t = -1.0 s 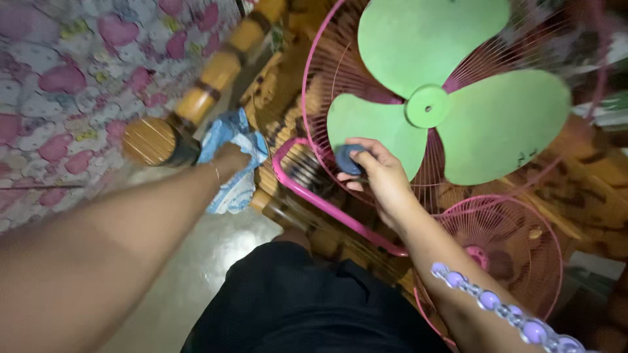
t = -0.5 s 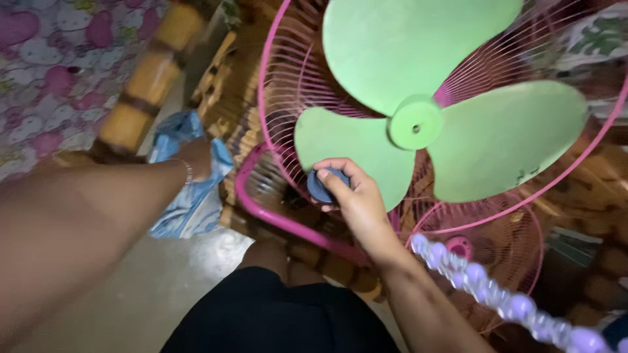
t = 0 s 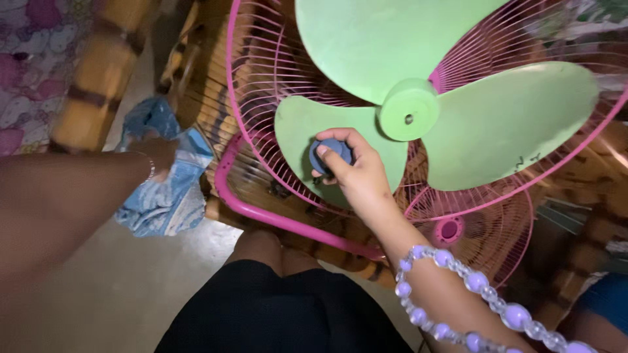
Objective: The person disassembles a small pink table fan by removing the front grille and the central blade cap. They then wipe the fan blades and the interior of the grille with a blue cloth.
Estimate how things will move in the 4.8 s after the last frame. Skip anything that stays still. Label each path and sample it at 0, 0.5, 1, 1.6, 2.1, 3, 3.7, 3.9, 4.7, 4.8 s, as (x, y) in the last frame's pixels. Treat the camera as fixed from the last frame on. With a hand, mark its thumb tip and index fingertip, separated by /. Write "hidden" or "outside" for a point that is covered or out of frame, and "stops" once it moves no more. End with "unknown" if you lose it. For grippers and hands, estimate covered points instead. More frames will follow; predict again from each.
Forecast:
blue patterned cloth: (165, 181) (164, 182) hidden hidden hidden (153, 209) (83, 314) (176, 214) (79, 297) hidden
round dark blue blade cap: (330, 157) (315, 203) (366, 231) (414, 234) (393, 144) hidden hidden hidden hidden hidden
pink table fan with green blades: (409, 112) (409, 112) (409, 112) (409, 112) (409, 112) (385, 104) (391, 109) (400, 103) (384, 107) (381, 104)
left hand: (162, 180)/(174, 151) (213, 203)/(225, 189) (313, 52)/(332, 71) (281, 151)/(277, 152) outside outside outside outside outside outside
right hand: (321, 151)/(320, 142) (292, 164)/(301, 193) (350, 166)/(318, 142) (394, 185)/(445, 114) (427, 52)/(468, 21) (258, 97)/(254, 76) (299, 92)/(313, 50) (417, 43)/(462, 15) (308, 98)/(309, 63) (370, 45)/(382, 8)

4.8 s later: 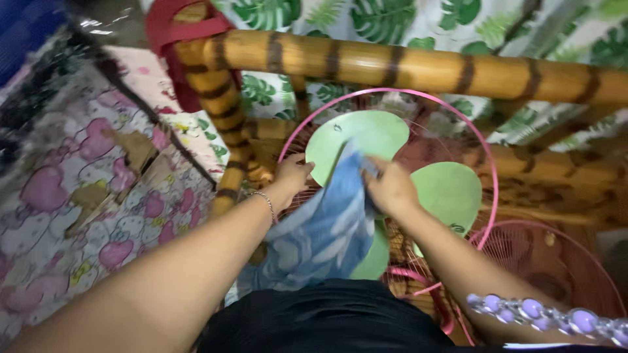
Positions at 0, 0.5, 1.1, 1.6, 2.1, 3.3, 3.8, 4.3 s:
blue patterned cloth: (322, 230) (317, 239) (313, 218) (275, 272) (267, 289) stops
round dark blue blade cap: hidden hidden hidden hidden (300, 225) (273, 200) (264, 184) (278, 141)
pink table fan with green blades: (387, 196) (386, 199) (383, 201) (383, 201) (380, 195) (372, 195) (375, 208) (382, 250)
left hand: (314, 167)/(316, 161) (297, 150)/(312, 163) (286, 176)/(294, 184) (282, 177)/(295, 177) (298, 198)/(307, 216) (272, 180)/(276, 182) (264, 163)/(262, 151) (295, 140)/(295, 128)
right hand: (363, 173)/(361, 158) (335, 183)/(317, 179) (365, 151)/(354, 140) (292, 224)/(276, 224) (313, 208)/(307, 199) (452, 119)/(444, 118) (471, 139)/(459, 131) (491, 191)/(485, 183)

